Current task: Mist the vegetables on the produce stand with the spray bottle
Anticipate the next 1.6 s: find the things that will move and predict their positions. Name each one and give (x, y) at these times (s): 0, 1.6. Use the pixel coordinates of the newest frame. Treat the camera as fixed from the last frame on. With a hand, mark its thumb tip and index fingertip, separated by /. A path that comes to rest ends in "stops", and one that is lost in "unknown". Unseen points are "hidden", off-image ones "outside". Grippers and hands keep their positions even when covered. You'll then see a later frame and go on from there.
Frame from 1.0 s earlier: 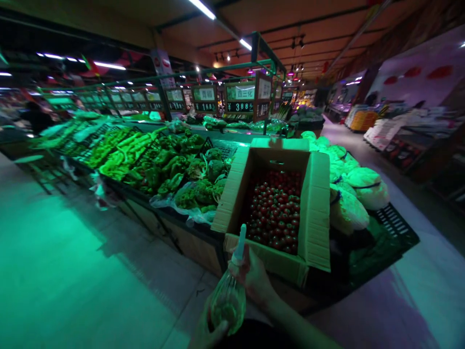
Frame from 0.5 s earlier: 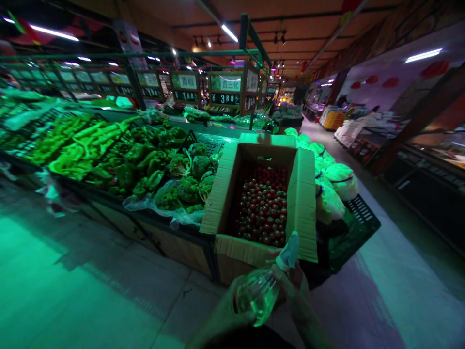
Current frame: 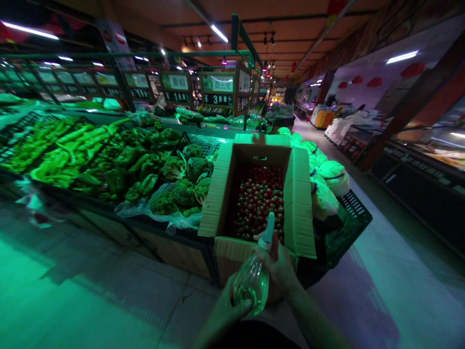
clear plastic spray bottle: (254, 277) (253, 247)
left hand: (249, 302)/(248, 273) (252, 279)/(257, 236)
right hand: (256, 247)/(257, 238) (257, 213)/(255, 206)

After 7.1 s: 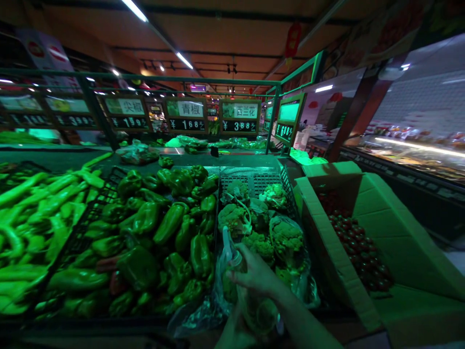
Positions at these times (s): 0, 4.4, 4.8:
clear plastic spray bottle: (251, 293) outside outside
left hand: (270, 334)/(268, 296) outside/(185, 327) outside

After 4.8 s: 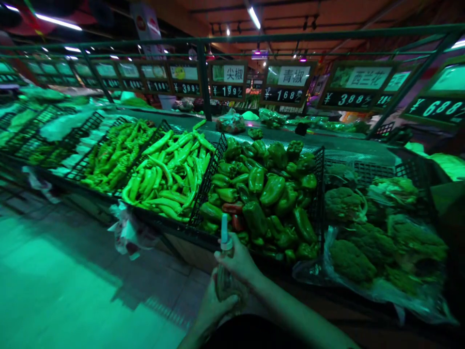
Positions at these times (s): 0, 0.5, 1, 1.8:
clear plastic spray bottle: (227, 274) (218, 278) (300, 294) (263, 252)
left hand: (236, 296)/(228, 267) (225, 292)/(217, 269) (307, 324)/(301, 280) (268, 271)/(267, 243)
right hand: (215, 255)/(220, 243) (208, 256)/(214, 248) (302, 258)/(305, 254) (262, 223)/(266, 221)

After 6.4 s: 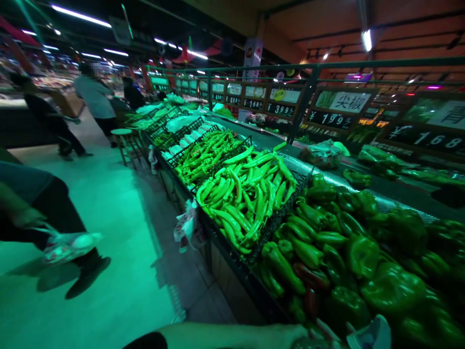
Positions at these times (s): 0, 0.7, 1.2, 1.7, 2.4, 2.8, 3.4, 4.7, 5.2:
clear plastic spray bottle: hidden (183, 251) (159, 227) (206, 247) (210, 207) (195, 188) (221, 198) (198, 194) (183, 198)

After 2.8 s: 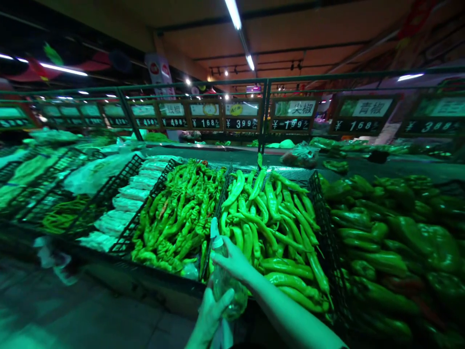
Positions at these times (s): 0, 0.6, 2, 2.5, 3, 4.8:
clear plastic spray bottle: (225, 277) (284, 267) (247, 288) (223, 315) (197, 344) (110, 248)
left hand: (230, 287)/(217, 271) (287, 285)/(289, 257) (246, 325)/(253, 278) unknown
right hand: (211, 257)/(213, 245) (284, 234)/(290, 232) (246, 258)/(257, 247) unknown

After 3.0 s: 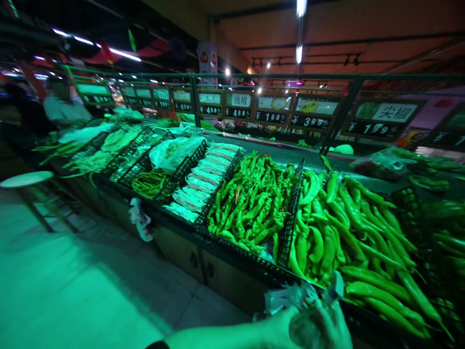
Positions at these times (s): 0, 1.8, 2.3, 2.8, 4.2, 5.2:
clear plastic spray bottle: (314, 323) (212, 218) (265, 230) (244, 239) (163, 221) (201, 196)
left hand: outside/(301, 314) (213, 224)/(216, 212) (265, 241)/(270, 228) (241, 252)/(249, 242) (155, 226)/(176, 218) (191, 201)/(205, 197)
right hand: (303, 291)/(305, 286) (206, 200)/(211, 197) unknown

